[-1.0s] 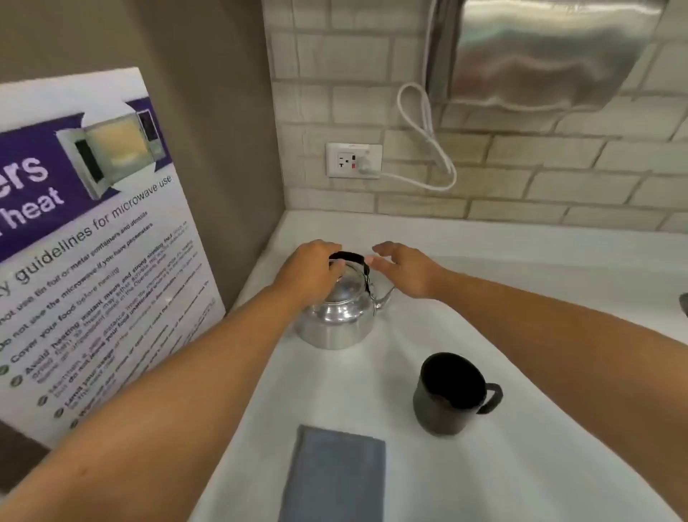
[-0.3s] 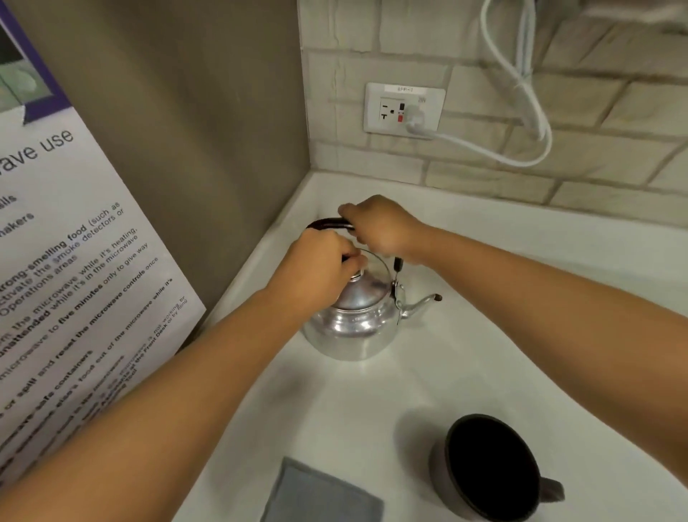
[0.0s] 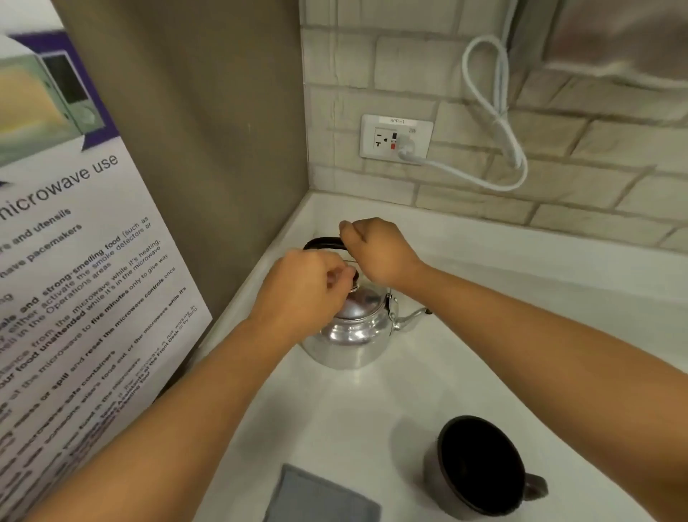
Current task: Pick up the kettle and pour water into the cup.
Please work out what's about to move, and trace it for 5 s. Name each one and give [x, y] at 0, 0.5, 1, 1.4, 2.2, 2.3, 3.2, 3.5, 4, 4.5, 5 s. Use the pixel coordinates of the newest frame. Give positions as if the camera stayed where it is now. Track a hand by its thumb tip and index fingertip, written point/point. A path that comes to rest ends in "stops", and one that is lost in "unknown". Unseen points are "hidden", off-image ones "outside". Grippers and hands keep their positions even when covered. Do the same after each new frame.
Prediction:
silver kettle with black handle: [346, 321] [334, 300] [309, 430] [326, 449] [344, 418] [343, 415] [334, 383] [336, 380] [343, 416] [339, 409] [337, 337]
left hand: [349, 269]/[345, 285] [328, 109]/[304, 178] [313, 260]/[287, 331] [348, 294]/[314, 337] [488, 304]/[411, 325] [498, 302]/[422, 326] [582, 324]/[473, 319] [540, 315]/[445, 308] [449, 300]/[385, 325] [366, 269]/[319, 324] [328, 214]/[309, 259]
right hand: [343, 222]/[364, 252] [342, 115]/[364, 168] [526, 343]/[501, 359] [525, 436]/[518, 483] [524, 430]/[521, 477] [524, 430]/[521, 478] [528, 434]/[525, 483] [529, 435]/[526, 487] [529, 436]/[522, 485] [530, 424]/[535, 474] [387, 245]/[396, 268]

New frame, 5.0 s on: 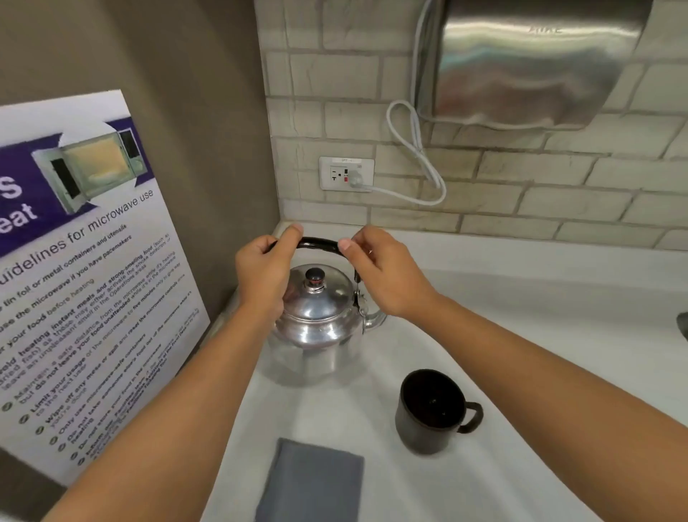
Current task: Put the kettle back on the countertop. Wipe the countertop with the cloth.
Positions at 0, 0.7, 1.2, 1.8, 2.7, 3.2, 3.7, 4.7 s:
silver kettle with black handle: [315, 322] [316, 334] [318, 338] [316, 331] [312, 328] stops
gray cloth: [313, 487] [313, 487] [313, 487] [313, 487] [337, 416] [345, 503] outside [481, 366]
left hand: [300, 224]/[289, 258] [297, 245]/[289, 278] [315, 252]/[286, 283] [314, 267]/[297, 279] [367, 434]/[369, 395] outside/[395, 477] outside [388, 455]/[366, 412]
right hand: [343, 240]/[352, 258] [330, 261]/[343, 276] [332, 262]/[345, 286] [355, 256]/[364, 265] [474, 500]/[495, 452] [479, 501]/[497, 453] [552, 512]/[534, 466] [459, 373]/[468, 341]

